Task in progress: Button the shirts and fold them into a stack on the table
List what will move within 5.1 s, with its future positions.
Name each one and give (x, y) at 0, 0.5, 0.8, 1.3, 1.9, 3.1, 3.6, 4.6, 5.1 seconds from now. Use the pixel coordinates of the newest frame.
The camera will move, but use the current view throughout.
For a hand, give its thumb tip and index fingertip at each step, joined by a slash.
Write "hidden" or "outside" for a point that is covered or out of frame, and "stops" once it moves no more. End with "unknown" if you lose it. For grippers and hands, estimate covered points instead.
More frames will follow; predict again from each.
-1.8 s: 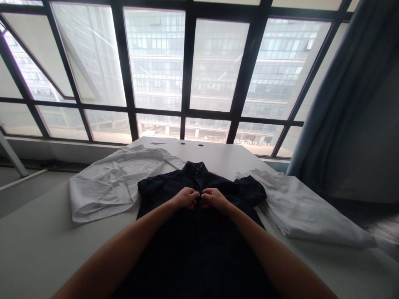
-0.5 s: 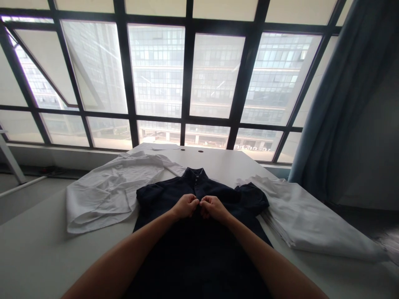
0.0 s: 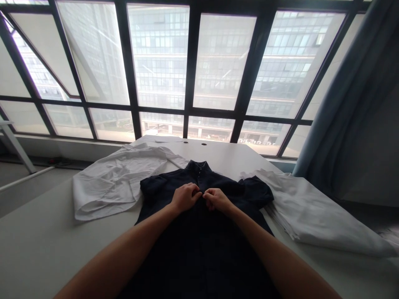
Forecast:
dark navy short-sleeved button shirt: (201, 234) (197, 226) (199, 224) (199, 221) stops
left hand: (200, 193)/(200, 192) (197, 195)/(201, 193) (195, 184)/(197, 186) (199, 180)/(197, 185) (198, 183)/(198, 185) (201, 181)/(199, 185) (200, 182)/(201, 184) (195, 183)/(199, 181) (191, 176)/(188, 166)
right hand: (203, 195)/(204, 198) (198, 184)/(203, 187) (201, 188)/(202, 188) (204, 181)/(202, 182) (204, 182)/(202, 183) (199, 185)/(201, 185) (203, 183)/(203, 185) (205, 180)/(205, 173) (213, 178)/(210, 168)

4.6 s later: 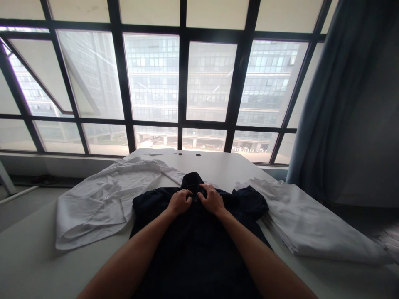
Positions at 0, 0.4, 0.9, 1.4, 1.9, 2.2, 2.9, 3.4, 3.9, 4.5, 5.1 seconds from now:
left hand: (190, 197)/(193, 195) (185, 190)/(182, 180) (183, 189)/(184, 182) (188, 187)/(187, 182) (185, 199)/(189, 191) (186, 194)/(187, 185) (186, 184)/(185, 175) (190, 182)/(188, 179) (177, 178)/(179, 181) (204, 192)/(203, 193) (197, 202)/(198, 197)
right hand: (200, 193)/(200, 186) (207, 190)/(204, 180) (203, 184)/(203, 186) (208, 186)/(205, 183) (209, 179)/(210, 187) (212, 179)/(212, 182) (211, 180)/(209, 184) (211, 179)/(209, 181) (206, 191)/(210, 196) (207, 187)/(207, 187) (205, 191)/(207, 183)

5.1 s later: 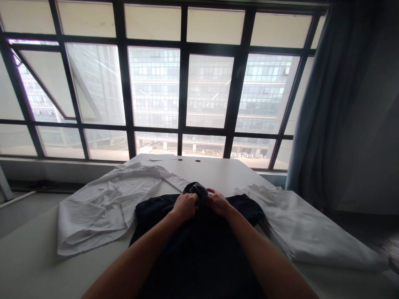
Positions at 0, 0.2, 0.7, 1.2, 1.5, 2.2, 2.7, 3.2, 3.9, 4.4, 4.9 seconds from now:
dark navy short-sleeved button shirt: (196, 244) (196, 244) (197, 243) (196, 243) (197, 243) (197, 242) (195, 238) (195, 244) (194, 238) (190, 231) (191, 224)
left hand: (196, 208)/(197, 203) (197, 209)/(199, 205) (201, 205)/(197, 196) (189, 190)/(194, 182) (190, 193)/(193, 190) (184, 190)/(187, 190) (171, 194)/(171, 190) (154, 194)/(153, 192) (172, 194)/(173, 188) (172, 186)/(171, 186) (177, 175)/(176, 171)
right hand: (204, 196)/(206, 189) (204, 197)/(205, 190) (199, 188)/(202, 200) (203, 192)/(200, 197) (202, 195)/(200, 193) (204, 194)/(201, 193) (218, 199)/(220, 195) (240, 199)/(240, 194) (220, 194)/(220, 190) (200, 190)/(203, 191) (206, 177)/(206, 177)

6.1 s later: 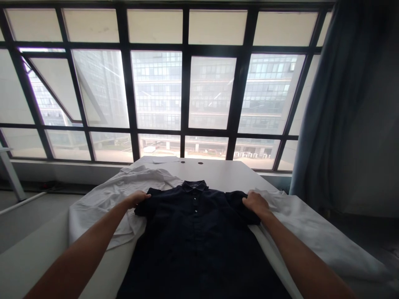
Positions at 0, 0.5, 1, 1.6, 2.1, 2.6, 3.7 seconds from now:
dark navy short-sleeved button shirt: (197, 241) (197, 244) (197, 248) (197, 251) (197, 251) (193, 242) (198, 230)
right hand: (246, 199)/(248, 196) (255, 195)/(256, 198) (240, 187)/(241, 188) (206, 229)/(206, 222) (212, 230)/(215, 233) (187, 228)/(185, 214) (190, 226)/(187, 214)

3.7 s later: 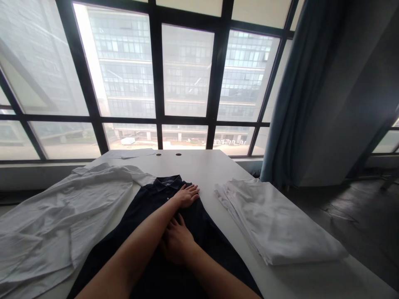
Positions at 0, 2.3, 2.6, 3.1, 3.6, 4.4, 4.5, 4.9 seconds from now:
dark navy short-sleeved button shirt: (170, 238) outside outside outside outside outside outside outside
right hand: (156, 239)/(154, 222) outside/(246, 295) outside/(235, 288) (215, 297)/(206, 245) outside outside outside outside

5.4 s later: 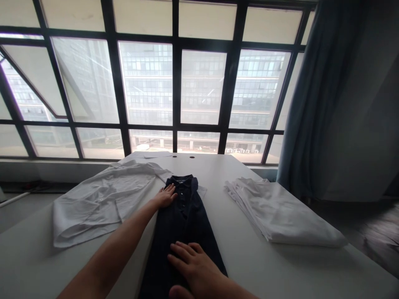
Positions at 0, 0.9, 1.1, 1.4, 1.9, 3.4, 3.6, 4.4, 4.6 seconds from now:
dark navy short-sleeved button shirt: (182, 234) (186, 229) (185, 229) (185, 236) (186, 258) (184, 237) (184, 234) (184, 235) (180, 239)
left hand: (177, 194)/(176, 189) (199, 182)/(197, 178) (205, 192)/(202, 188) (200, 198)/(202, 190) (146, 261)/(164, 246) unknown
right hand: (168, 298)/(164, 258) (173, 274)/(166, 260) (171, 281)/(166, 257) (170, 287)/(165, 254) (220, 245)/(204, 226) (198, 211)/(202, 217) (201, 207)/(200, 211) (205, 213)/(208, 199) (186, 245)/(189, 224)

